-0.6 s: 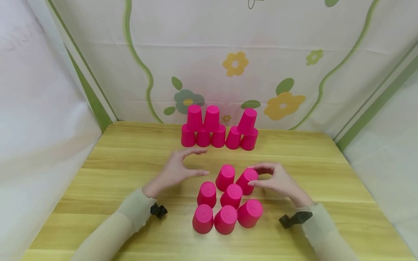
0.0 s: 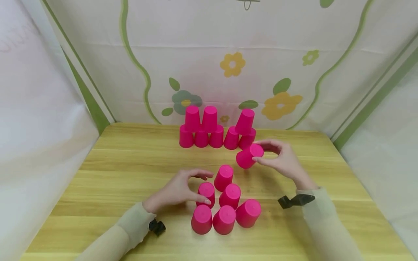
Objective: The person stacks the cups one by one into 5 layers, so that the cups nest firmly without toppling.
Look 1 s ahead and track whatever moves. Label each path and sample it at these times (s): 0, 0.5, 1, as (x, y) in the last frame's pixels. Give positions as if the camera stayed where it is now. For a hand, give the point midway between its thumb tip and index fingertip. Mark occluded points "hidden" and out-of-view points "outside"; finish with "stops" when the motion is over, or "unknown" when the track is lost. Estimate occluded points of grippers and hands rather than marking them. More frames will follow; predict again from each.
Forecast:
pink plastic cup: (250, 156) (243, 130) (235, 108)
right hand: (255, 152) (250, 123) (242, 100)

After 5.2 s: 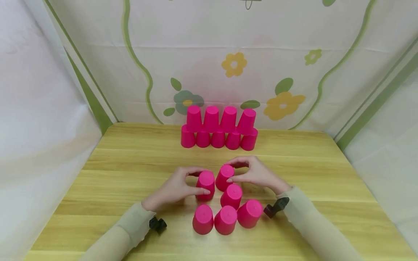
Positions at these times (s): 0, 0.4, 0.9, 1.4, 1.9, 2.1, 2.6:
pink plastic cup: (206, 186) (203, 159) (200, 130) (201, 97) stops
left hand: (211, 183) (204, 155) (198, 125) (200, 90) stops

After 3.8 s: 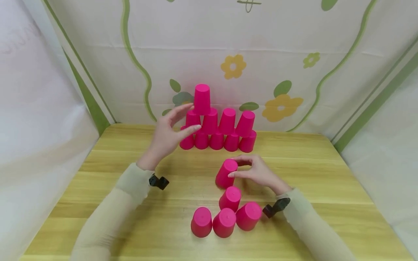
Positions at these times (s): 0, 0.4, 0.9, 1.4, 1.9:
pink plastic cup: (227, 174) (239, 153) (250, 131) (254, 105) (252, 94)
left hand: (194, 115) (203, 139) (206, 169) (208, 193) (207, 211)
right hand: (229, 168) (244, 149) (258, 127) (263, 99) (259, 84)

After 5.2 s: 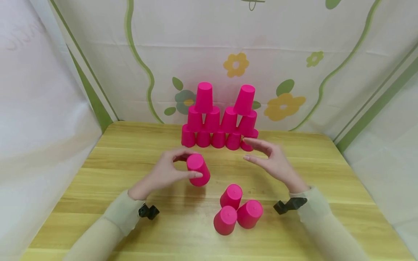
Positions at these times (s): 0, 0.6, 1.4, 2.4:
pink plastic cup: (198, 170) (208, 144) (219, 95) (225, 79)
left hand: (200, 166) (205, 139) (217, 87) (225, 70)
right hand: (245, 149) (234, 172) (232, 181) (232, 185)

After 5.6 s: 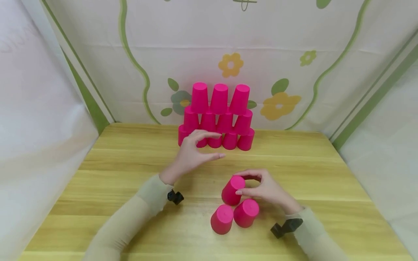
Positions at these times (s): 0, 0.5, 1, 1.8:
pink plastic cup: (233, 191) (238, 177) (243, 151) (250, 90)
left hand: (222, 145) (215, 168) (219, 192) (223, 218)
right hand: (236, 184) (242, 170) (249, 143) (259, 75)

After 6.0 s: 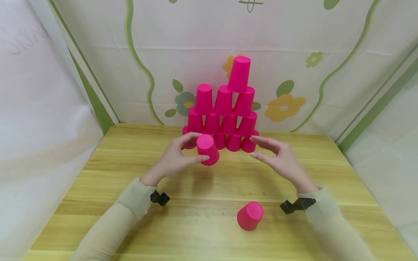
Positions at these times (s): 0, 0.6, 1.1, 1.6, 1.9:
pink plastic cup: (208, 149) (205, 134) (207, 96) (210, 70) (213, 68)
left hand: (206, 148) (205, 130) (205, 93) (209, 63) (213, 60)
right hand: (253, 146) (247, 173) (245, 190) (247, 202) (249, 208)

